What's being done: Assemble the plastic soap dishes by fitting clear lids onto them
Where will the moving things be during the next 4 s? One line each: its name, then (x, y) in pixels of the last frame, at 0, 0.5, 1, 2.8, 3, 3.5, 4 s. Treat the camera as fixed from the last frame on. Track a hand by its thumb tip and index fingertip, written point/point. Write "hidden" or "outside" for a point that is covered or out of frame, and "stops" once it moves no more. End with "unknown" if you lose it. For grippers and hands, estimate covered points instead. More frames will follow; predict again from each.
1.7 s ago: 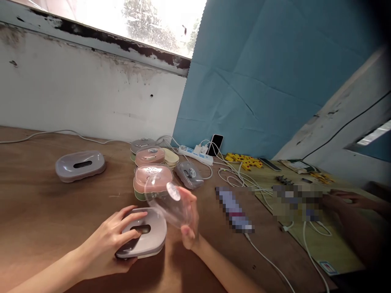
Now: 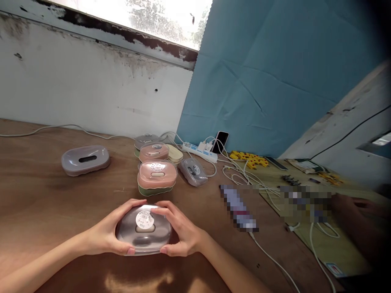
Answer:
grey soap dish with cream base: (144, 233) (144, 233) (142, 231) (124, 161) stops
clear lid with sticker: (144, 225) (144, 226) (142, 224) (124, 157) stops
grey slotted soap dish body: (86, 159) (86, 159) (86, 159) hidden (85, 157) (61, 140) (162, 259)
left hand: (135, 249)/(146, 202) (133, 253)/(144, 202) (125, 255)/(142, 202) unknown
right hand: (160, 258)/(150, 211) (160, 258)/(150, 212) (158, 255)/(153, 205) (174, 206)/(171, 196) (179, 199)/(178, 190) (196, 179)/(208, 170) (195, 178)/(205, 169)

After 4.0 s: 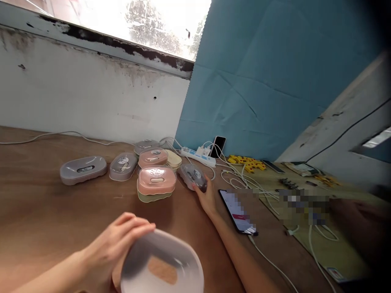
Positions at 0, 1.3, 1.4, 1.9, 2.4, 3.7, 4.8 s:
grey slotted soap dish body: (162, 267) (150, 224) (150, 224) (150, 225) (150, 225) (152, 225) (129, 192)
clear lid with sticker: (193, 175) (152, 219) (152, 219) (152, 220) (152, 221) (153, 221) (131, 185)
left hand: (136, 261)/(150, 224) (135, 235)/(141, 198) (135, 236)/(141, 198) (136, 238)/(141, 198) (135, 240)/(140, 197) (135, 240)/(143, 200) (117, 201)/(116, 180)
right hand: (194, 183)/(204, 174) (169, 246)/(162, 205) (169, 246)/(162, 205) (168, 246)/(161, 206) (168, 247)/(160, 207) (168, 246)/(160, 207) (169, 160)/(176, 151)

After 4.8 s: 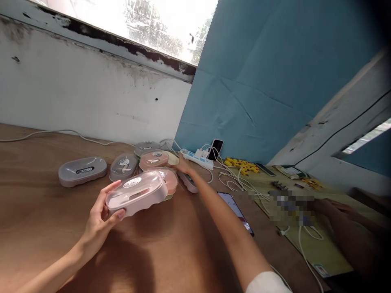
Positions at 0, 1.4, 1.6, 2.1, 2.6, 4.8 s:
grey slotted soap dish body: (137, 196) (152, 214) (153, 213) (151, 233) (146, 244) (124, 161)
clear lid with sticker: (136, 188) (153, 205) (154, 206) (153, 229) (146, 242) (125, 156)
grey slotted soap dish body: (188, 182) (188, 182) (188, 182) (188, 182) (188, 182) (171, 155)
cream soap dish tray: (172, 158) (153, 236) (155, 235) hidden hidden hidden
left hand: (123, 205)/(120, 182) (136, 226)/(133, 187) (137, 230)/(133, 189) (129, 253)/(136, 213) (123, 263)/(149, 215) (76, 176)/(63, 164)
right hand: (170, 161)/(177, 153) (170, 235)/(177, 192) (174, 234)/(178, 195) (170, 225)/(166, 208) (169, 227)/(159, 215) (169, 165)/(180, 151)

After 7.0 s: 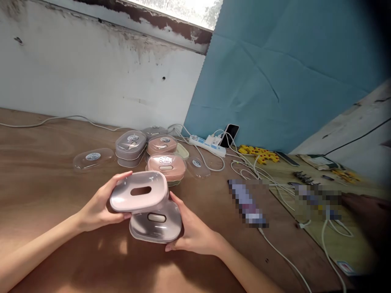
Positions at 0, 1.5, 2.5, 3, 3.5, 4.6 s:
grey slotted soap dish body: (139, 192) (131, 206) (133, 206) (135, 205) (137, 206) (141, 208)
grey slotted soap dish body: (156, 222) (206, 214) (204, 211) (207, 183) stops
clear lid with sticker: (198, 165) (207, 169) (206, 206) (208, 178) stops
cream soap dish tray: (156, 218) (206, 184) stops
cream soap dish tray: (182, 151) (182, 151) (182, 151) (182, 151) (185, 150) (145, 233)
left hand: (129, 208)/(132, 173) (115, 216)/(132, 186) (119, 216)/(133, 186) (122, 212)/(133, 182) (94, 158)/(73, 154) (123, 221)/(136, 186)
right hand: (166, 257)/(169, 190) (210, 183)/(213, 159) (223, 225)/(199, 190) (192, 155)/(195, 152) (191, 150)/(194, 147) (165, 192)/(162, 194)

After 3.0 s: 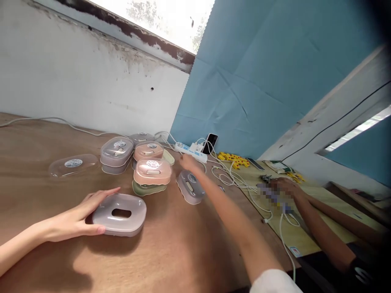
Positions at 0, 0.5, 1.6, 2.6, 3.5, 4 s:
grey slotted soap dish body: (120, 214) (122, 215) (126, 216) (125, 230) stops
clear lid with sticker: (73, 165) (72, 165) (72, 166) (75, 167) (126, 224) (127, 225)
cream soap dish tray: (169, 157) (171, 157) (132, 240) (123, 231) (131, 227) (132, 227)
left hand: (107, 221)/(119, 190) (77, 165)/(49, 161) (107, 231)/(122, 193) (84, 168)/(69, 161) (114, 245)/(132, 208) (117, 246)/(135, 208)
right hand: (178, 161)/(181, 159) (177, 157)/(180, 154) (152, 198)/(148, 201) (135, 263)/(140, 199) (134, 263)/(150, 192) (135, 265)/(150, 192)

